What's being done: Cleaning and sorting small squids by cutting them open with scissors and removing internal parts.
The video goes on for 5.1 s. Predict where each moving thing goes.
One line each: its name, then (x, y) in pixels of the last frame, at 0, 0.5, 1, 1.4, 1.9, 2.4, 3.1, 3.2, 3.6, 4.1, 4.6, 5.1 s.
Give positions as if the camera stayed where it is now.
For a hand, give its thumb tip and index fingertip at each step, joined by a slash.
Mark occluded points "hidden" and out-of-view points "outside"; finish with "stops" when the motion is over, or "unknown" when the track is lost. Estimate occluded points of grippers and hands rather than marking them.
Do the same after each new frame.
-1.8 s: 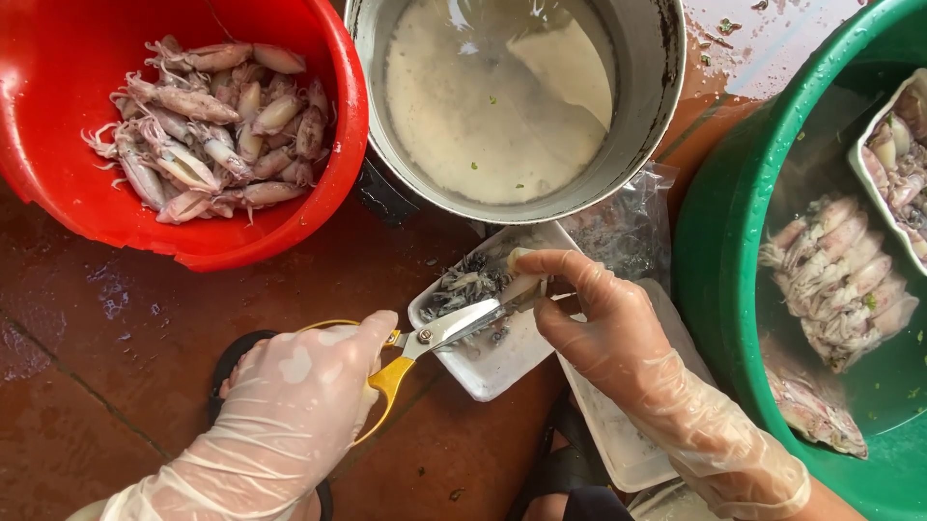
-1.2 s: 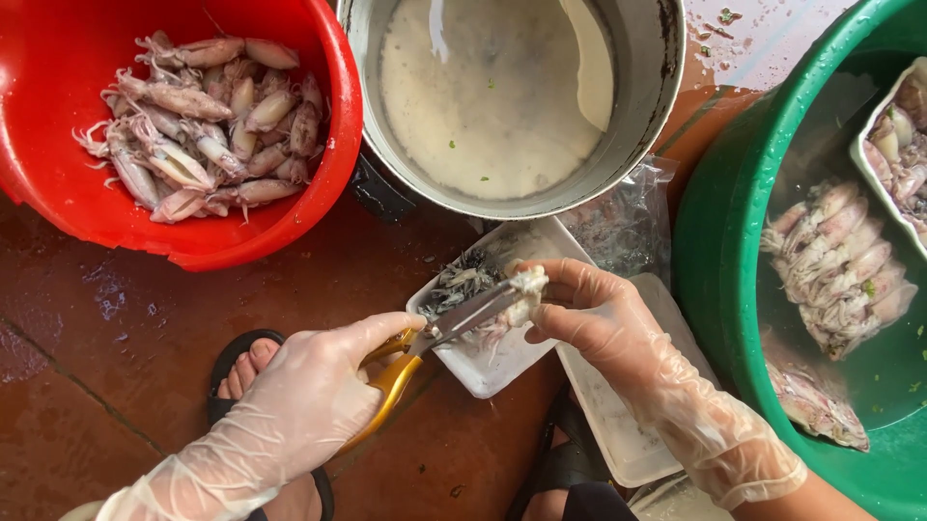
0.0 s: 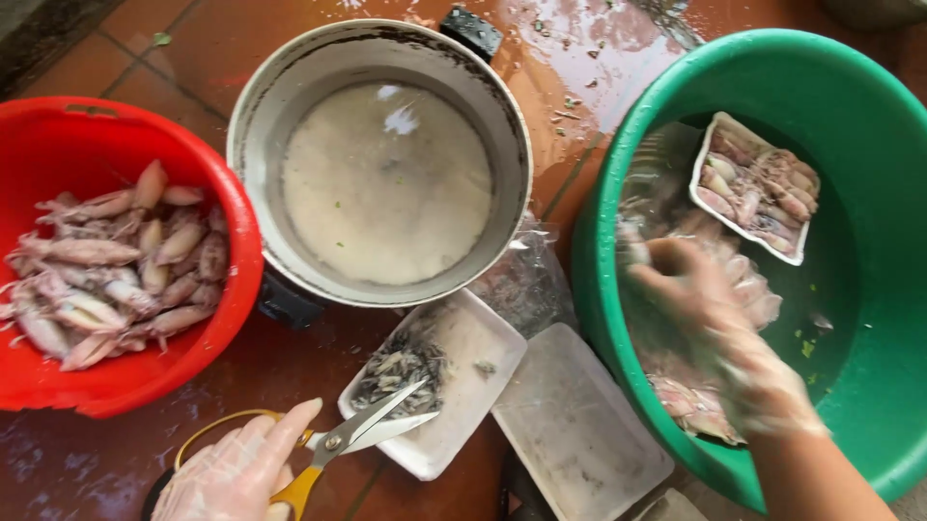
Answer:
yellow-handled scissors: (332, 443) (363, 412) (356, 430) (365, 457) (364, 467) (347, 462) (358, 441) (357, 442) (353, 434) (357, 430) (330, 417) (311, 442)
small white squid: (634, 249) (513, 329) (496, 355) (498, 382) (469, 392) (448, 384) (455, 378) (457, 376) (457, 374) (454, 380) (463, 383) (331, 321)
frozen block of squids: (724, 275) (671, 277) stops
left hand: (271, 494)/(311, 402) (287, 476)/(323, 394) (297, 475)/(332, 427) (312, 503)/(356, 458) outside/(358, 498) outside/(361, 490) (285, 511)/(310, 458) (294, 515)/(309, 466) (275, 481)/(303, 426) (294, 501)/(319, 417) (280, 445)/(305, 410) (302, 477)/(286, 402)
right hand: (628, 267)/(632, 267) (507, 363)/(493, 321) (490, 378)/(476, 341) (489, 405)/(466, 362) (438, 426)/(422, 387) (435, 414)/(419, 366) (458, 401)/(416, 377) (458, 397)/(418, 373) (450, 396)/(417, 367) (442, 403)/(422, 367) (468, 404)/(446, 370) (676, 197)/(668, 175)

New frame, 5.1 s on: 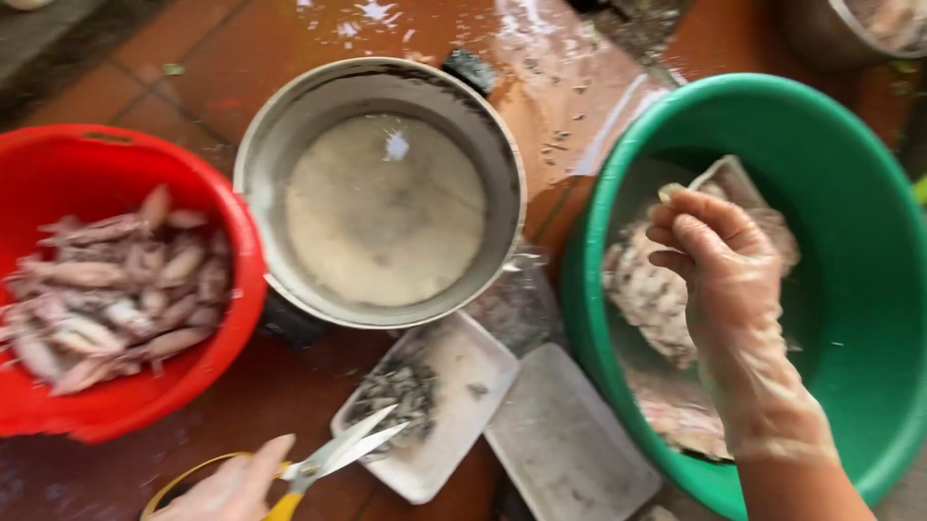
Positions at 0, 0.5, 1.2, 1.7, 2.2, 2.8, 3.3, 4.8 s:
yellow-handled scissors: (307, 472) (317, 483) (342, 473) (369, 437) (354, 448) (350, 459) (355, 466) (345, 486)
small white squid: (332, 346) (155, 261) stops
small purplish squid: hidden hidden (612, 279) (492, 332) (465, 350) (457, 373) (455, 390) (423, 426)
frozen block of squids: (655, 287) (660, 323) (682, 328) (700, 333) stops
left hand: (298, 508)/(282, 430) (319, 520)/(302, 447) outside/(315, 444) (299, 501)/(332, 418) (281, 514)/(320, 435) (314, 507)/(344, 468) outside/(354, 490) outside/(356, 517)
right hand: (661, 232)/(653, 211) (620, 273)/(633, 266) (605, 275)/(604, 261) (495, 334)/(484, 319) (469, 347)/(463, 349) (461, 371)/(455, 369) (459, 409)/(437, 377) (427, 438)/(399, 376)

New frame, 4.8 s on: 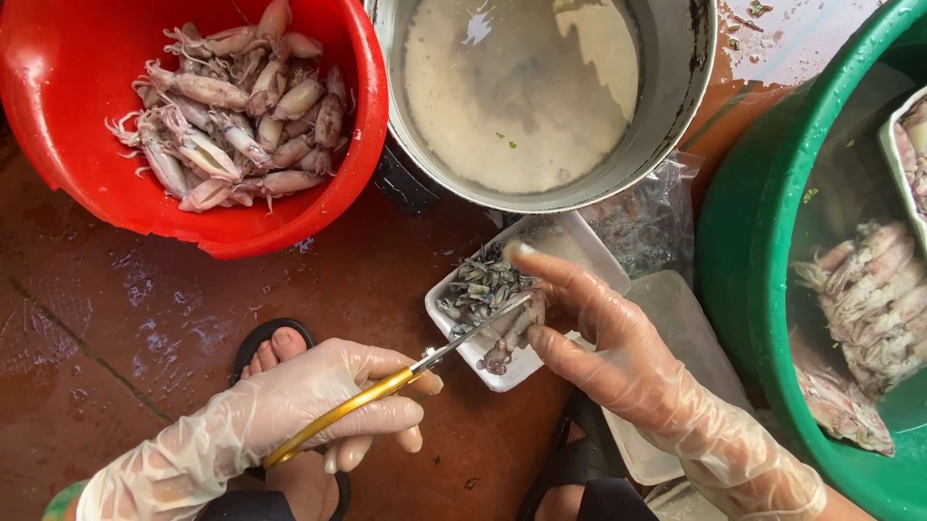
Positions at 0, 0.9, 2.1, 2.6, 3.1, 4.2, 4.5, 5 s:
yellow-handled scissors: (432, 359) (435, 335) (413, 345) (436, 343) (467, 341) (423, 320) (432, 325) (435, 340)
small purplish squid: (523, 321) (531, 294) hidden hidden outside stops
small pale squid: hidden hidden hidden (705, 185) (720, 224) (557, 258) (553, 267) (541, 301)
frozen block of squids: (869, 301) (869, 301) (869, 301) (870, 299) (869, 267) stops
left hand: (416, 412)/(437, 389) (368, 388)/(382, 356) (514, 233)/(517, 223) unknown
right hand: (533, 333)/(510, 263) (552, 313)/(529, 276) outside (741, 190)/(752, 169) (840, 215)/(803, 188) (575, 254)/(556, 232) (557, 267)/(551, 246) (548, 317)/(533, 280)

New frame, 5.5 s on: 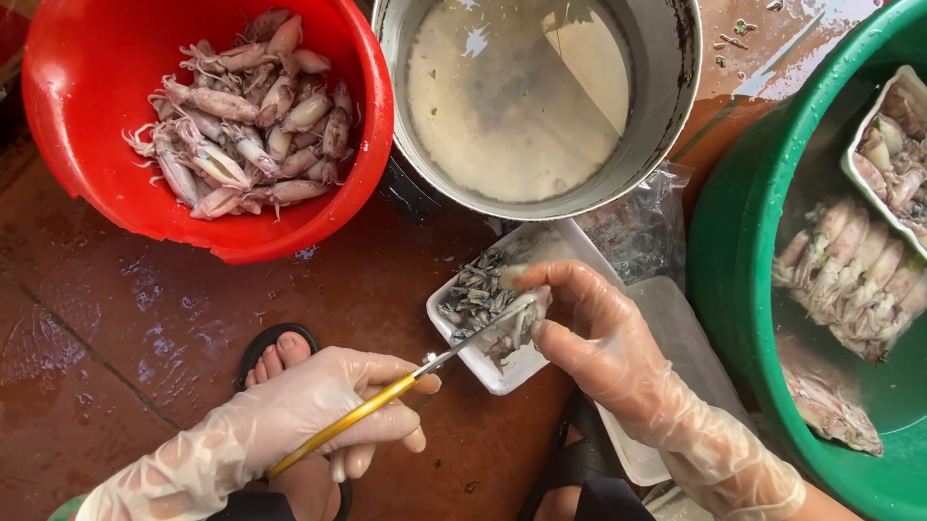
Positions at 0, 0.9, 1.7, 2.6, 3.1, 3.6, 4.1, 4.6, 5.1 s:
yellow-handled scissors: (433, 363) (428, 332) (424, 319) (381, 344) (382, 351) (414, 340) (428, 319) (431, 317) (443, 335)
small pale squid: (524, 313) (530, 297) (522, 305) (285, 209) (301, 87) stops
slender pale squid: hidden hidden hidden hidden (731, 171) (835, 158) (555, 252) (553, 269) (539, 303)
frozen block of squids: (852, 275) (852, 275) (852, 275) (852, 275) (837, 273) (836, 258) stops
left hand: (408, 426)/(433, 390) (360, 368)/(389, 315) (379, 366)/(404, 303) (358, 368)/(364, 316) (359, 369)/(373, 321) (361, 367)/(394, 309) (377, 355)/(404, 282) (382, 354)/(411, 294) (415, 364)/(446, 324)
right hand: (536, 332)/(509, 285) (546, 309)/(526, 276) (543, 325)/(527, 283) (690, 212)/(682, 123) (752, 155)/(731, 175) (817, 159)/(832, 127) (578, 251)/(556, 221) (573, 275)/(546, 239) (557, 300)/(520, 272)

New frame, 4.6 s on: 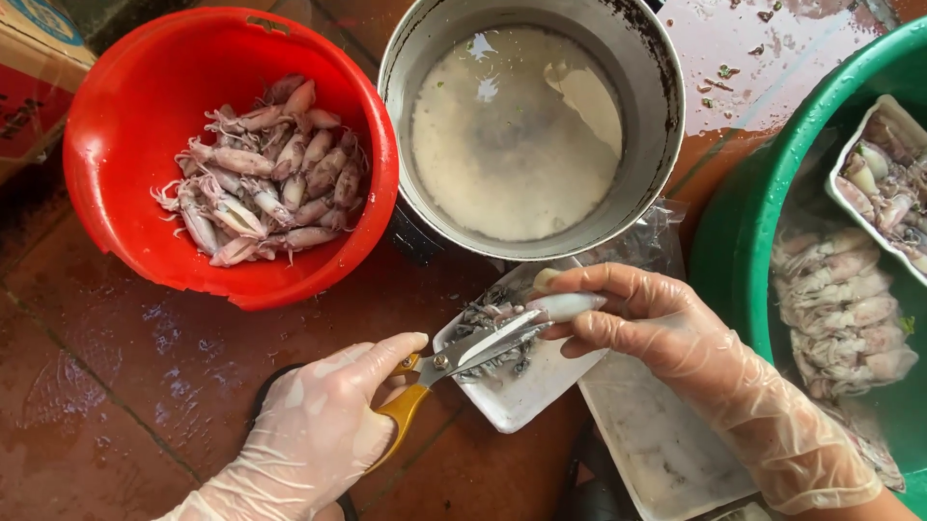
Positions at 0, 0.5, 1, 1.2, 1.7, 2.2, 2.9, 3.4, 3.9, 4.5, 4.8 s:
yellow-handled scissors: (439, 363) (451, 382) (432, 395) (434, 387) (430, 378) (432, 370) (452, 370) (408, 372) (409, 375) (410, 380) (474, 374)
slender pale squid: (559, 307) (546, 341) (517, 345) (517, 342) (524, 331) (525, 326) (544, 332) (348, 255) (306, 217) stops
tiny whitish squid: hidden hidden hidden hidden hidden hidden hidden hidden (754, 188) (799, 205) (718, 260)
frozen block of squids: (840, 307) (840, 307) (840, 307) (840, 307) (840, 307) (840, 307) (840, 307) (840, 307) (847, 286) (850, 307) (850, 307)
left hand: (393, 401)/(419, 341) (424, 412)/(454, 370) (414, 452)/(429, 427) (413, 444)/(436, 421) (366, 430)/(394, 369) (376, 426)/(397, 347) (402, 404)/(444, 353) (365, 407)/(387, 348) unknown
right hand: (573, 323)/(548, 286) (559, 349)/(523, 320) (522, 364)/(497, 321) (538, 356)/(526, 318) (555, 353)/(522, 320) (540, 345)/(523, 310) (545, 362)/(530, 328) (589, 276)/(563, 183) (757, 205)/(758, 186) (794, 200)/(809, 192) (740, 259)/(720, 231)

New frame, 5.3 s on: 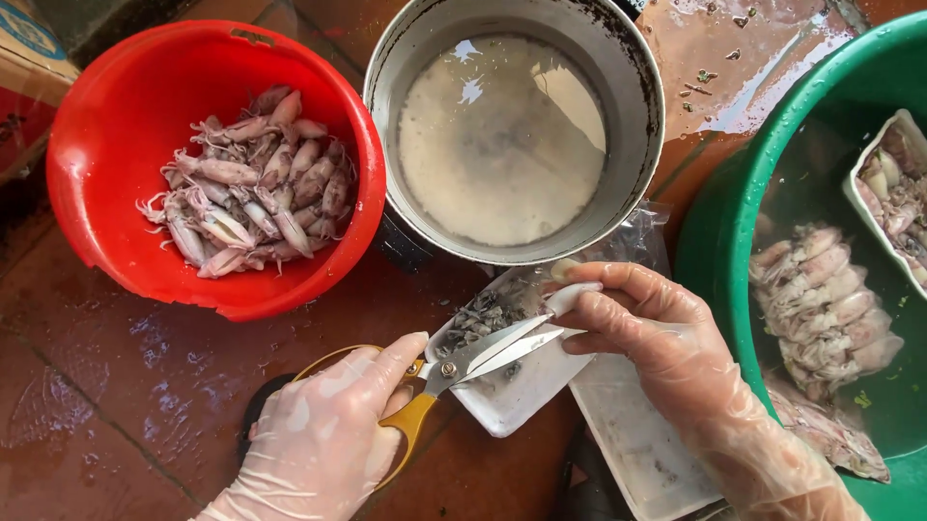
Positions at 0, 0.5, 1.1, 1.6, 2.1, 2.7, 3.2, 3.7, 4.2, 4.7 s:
yellow-handled scissors: (446, 370) (442, 378) (426, 404) (420, 382) (423, 376) (434, 380) (401, 373) (393, 389) (390, 396) (401, 391)
tiny whitish squid: (568, 298) (550, 315) (514, 340) (516, 339) (516, 335) (518, 343) (403, 254) hidden hidden hidden
small pinkish-grey squid: hidden hidden hidden hidden hidden hidden hidden hidden (732, 239) (761, 231)
frozen block of squids: (823, 307) (823, 307) (823, 307) (823, 307) (823, 307) (823, 307) (823, 307) (863, 305) (864, 332) (914, 332)
left hand: (388, 404)/(419, 339) (405, 413)/(433, 366) (403, 458)/(427, 431) (378, 428)/(391, 370) (351, 416)/(380, 365) (382, 416)/(412, 363) (358, 418)/(374, 346) (355, 414)/(374, 351) (354, 421)/(370, 359) (361, 417)/(384, 354)
right hand: (575, 298)/(561, 279) (572, 315)/(549, 296) (518, 355)/(505, 325) (536, 349)/(510, 334) (528, 347)/(503, 320) (526, 353)/(512, 329) (563, 327)/(531, 273) (708, 235)/(716, 231) (719, 259)/(717, 258) (797, 242)/(783, 240)

